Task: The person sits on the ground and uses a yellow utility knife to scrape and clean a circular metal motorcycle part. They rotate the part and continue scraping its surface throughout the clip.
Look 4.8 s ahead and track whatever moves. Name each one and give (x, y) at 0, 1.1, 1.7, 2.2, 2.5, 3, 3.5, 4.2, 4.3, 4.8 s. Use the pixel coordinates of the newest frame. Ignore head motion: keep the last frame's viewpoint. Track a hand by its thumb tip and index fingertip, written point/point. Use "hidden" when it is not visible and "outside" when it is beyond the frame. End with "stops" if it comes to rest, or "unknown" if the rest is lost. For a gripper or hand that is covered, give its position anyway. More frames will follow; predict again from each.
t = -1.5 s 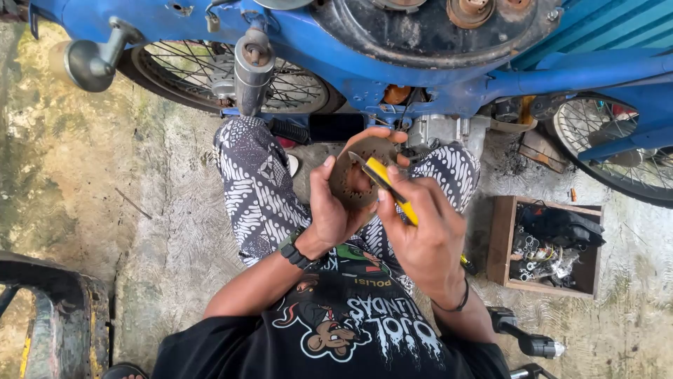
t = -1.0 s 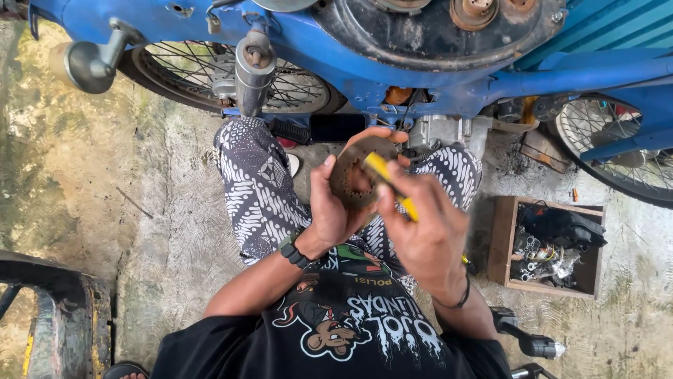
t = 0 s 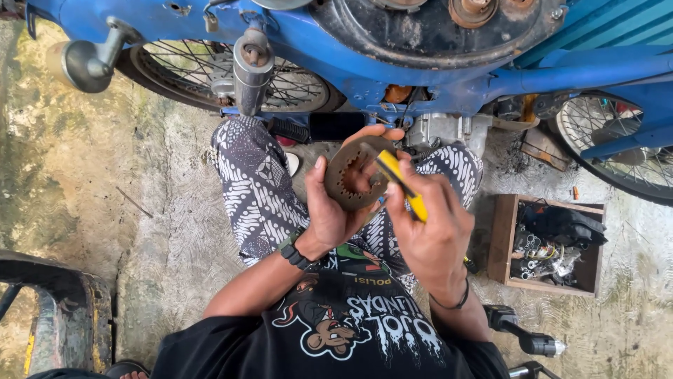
yellow utility knife: (400, 181) (389, 188) (389, 188) (389, 185) (396, 183) (405, 179) (406, 175) (398, 177) (385, 183) (374, 189)
left hand: (322, 159)/(382, 129) (327, 157)/(382, 130) (325, 157)/(379, 129) (326, 152)/(379, 126) (326, 154)/(379, 128) (327, 157)/(382, 128) (330, 156)/(384, 129) (328, 156)/(379, 129) (327, 153)/(380, 126) (308, 145)/(391, 130)
right hand: (398, 188)/(405, 168) (385, 199)/(390, 180) (384, 196)/(388, 177) (387, 191)/(391, 172) (394, 188)/(397, 171) (401, 184)/(407, 167) (403, 181)/(409, 164) (395, 183)/(400, 165) (385, 192)/(388, 174) (372, 199)/(374, 181)

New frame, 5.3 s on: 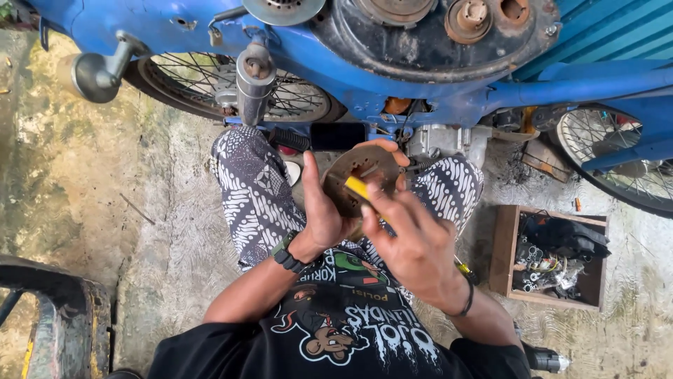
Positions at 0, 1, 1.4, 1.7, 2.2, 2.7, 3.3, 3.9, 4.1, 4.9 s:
round toothed metal plate: (361, 180) (355, 179) (354, 174) (358, 181) (353, 199) (351, 218) (350, 233) (344, 231) (343, 232) (340, 239)
yellow utility knife: (367, 196) (370, 193) (415, 191) (422, 197) (416, 222) (367, 259) (351, 265) (350, 259) (359, 255) (358, 252)
left hand: (306, 152)/(395, 148) (296, 153)/(388, 143) (314, 149)/(380, 134) (329, 153)/(370, 136) (344, 189)/(355, 154) (311, 208)/(360, 171) (316, 223)/(364, 190) (306, 220)/(353, 189) (307, 222)/(351, 192) (304, 232)/(346, 200)
right hand: (365, 212)/(369, 189) (371, 205)/(373, 189) (407, 196)/(416, 174) (416, 202)/(423, 178) (412, 231)/(412, 208) (360, 268)/(362, 240) (349, 278)/(350, 264) (349, 273)/(352, 261) (355, 265)/(359, 250) (356, 266)/(358, 252)

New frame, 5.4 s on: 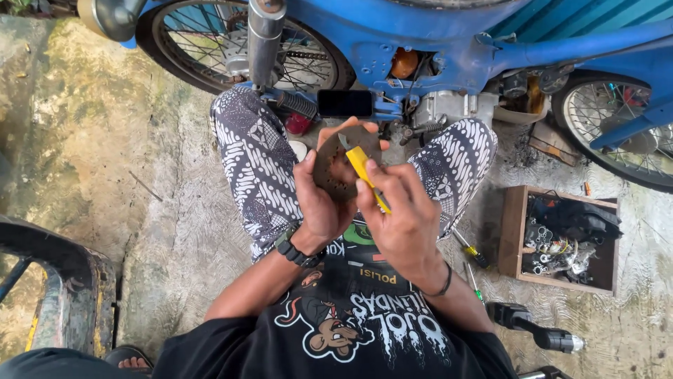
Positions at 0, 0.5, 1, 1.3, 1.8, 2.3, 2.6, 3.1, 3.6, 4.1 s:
yellow utility knife: (366, 175) (364, 173) (351, 183) (354, 178) (360, 170) (367, 166) (363, 167) (356, 173) stops
left hand: (312, 152)/(353, 122) (313, 150)/(353, 122) (308, 146)/(348, 116) (308, 150)/(346, 120) (307, 150)/(342, 119) stops
right hand: (360, 185)/(365, 173) (360, 184)/(366, 167) (344, 192)/(350, 175) (353, 190)/(355, 177) (357, 183)/(362, 165) (360, 175)/(367, 160) (361, 177)/(364, 165) (355, 184)/(358, 171) (353, 184)/(356, 168) (352, 184)/(353, 168)

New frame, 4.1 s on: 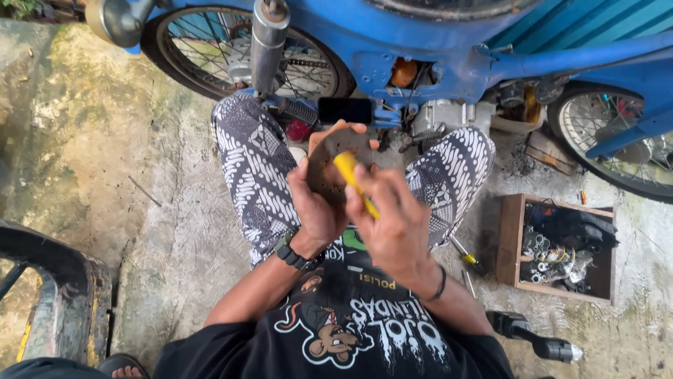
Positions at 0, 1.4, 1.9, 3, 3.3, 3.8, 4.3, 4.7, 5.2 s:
round toothed metal plate: (340, 165) (334, 165) (335, 165) (329, 155) (333, 156) (341, 145) (335, 141) (334, 138) (341, 132)
yellow utility knife: (353, 180) (352, 179) (352, 177) (388, 164) (384, 151) (391, 137) (390, 135) (398, 143) (380, 133)
left hand: (303, 160)/(341, 128) (298, 161)/(335, 127) (296, 162)/(332, 126) (281, 151)/(324, 109) (292, 148)/(320, 108) (312, 98)/(322, 145) (295, 108)/(354, 102) (300, 122)/(352, 95) (312, 111)/(359, 89)
right hand: (353, 192)/(354, 177) (348, 192)/(351, 175) (350, 190)/(353, 173) (377, 165)/(387, 145) (366, 158)/(372, 152) (373, 140)/(377, 141) (378, 138)/(378, 133) (388, 151)/(401, 117) (379, 134)/(383, 124)

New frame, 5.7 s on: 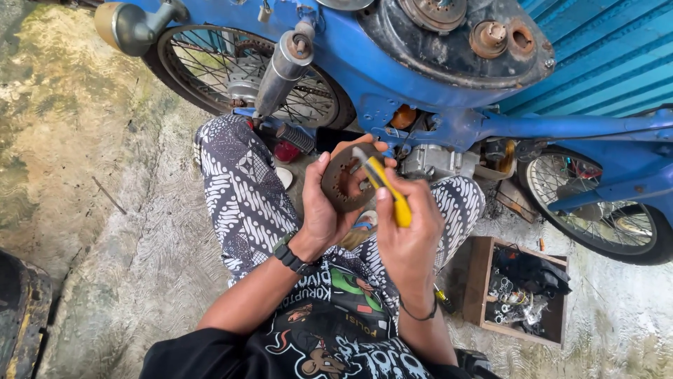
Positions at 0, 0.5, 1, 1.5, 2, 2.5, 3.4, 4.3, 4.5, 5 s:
round toothed metal plate: (352, 177) (348, 178) (338, 179) (335, 189) (335, 178) (340, 176) (345, 182) (346, 186) stops
yellow utility knife: (386, 187) (389, 184) (360, 195) (378, 194) (359, 188) (369, 187) (385, 190) (384, 193) (381, 193) (368, 201)
left hand: (326, 156)/(370, 138) (323, 157)/(364, 137) (311, 159)/(354, 137) (306, 171)/(347, 144) (308, 161)/(349, 138) (314, 160)/(354, 137) (316, 166)/(357, 142) (317, 172)/(356, 149) (318, 172)/(357, 148) (321, 172)/(362, 148)
right hand: (385, 190)/(386, 182) (389, 187)/(389, 182) (358, 197)/(360, 189) (376, 194)/(380, 188) (359, 193)/(357, 184) (366, 192)/(366, 182) (388, 195)/(388, 187) (383, 197)/(383, 189) (379, 198)/(380, 189) (367, 205)/(367, 194)

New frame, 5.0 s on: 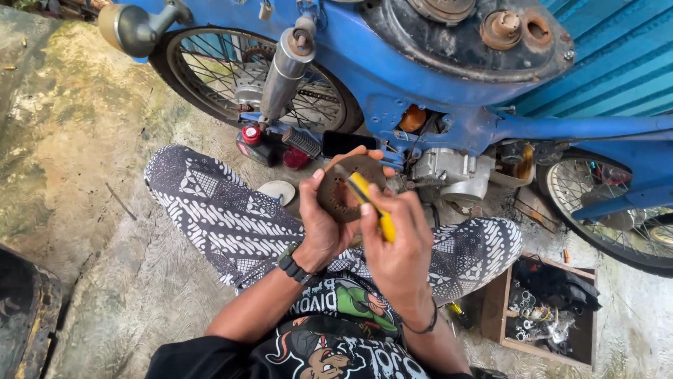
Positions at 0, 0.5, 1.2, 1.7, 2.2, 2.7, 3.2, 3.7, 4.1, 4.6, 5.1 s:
yellow utility knife: (370, 202) (385, 190) (391, 181) (395, 174) (391, 175) (383, 185) (394, 179) (393, 182) (402, 183) (392, 184) (379, 189)
left hand: (321, 172)/(365, 147) (322, 169)/(363, 147) (323, 167)/(365, 145) (326, 167)/(368, 147) (319, 164)/(361, 142) (328, 167)/(367, 145) (329, 173)/(368, 150) (334, 173)/(373, 149) (340, 172)/(378, 150) (335, 171)/(373, 149) (333, 171)/(374, 148)
right hand: (369, 206)/(369, 195) (384, 195)/(386, 187) (392, 185)/(393, 165) (384, 170)/(392, 157) (378, 163)/(391, 169) (372, 175)/(382, 183) (380, 168)/(393, 177) (378, 170)/(392, 179) (388, 171)/(401, 179) (377, 172)/(390, 180) (368, 182)/(380, 189)

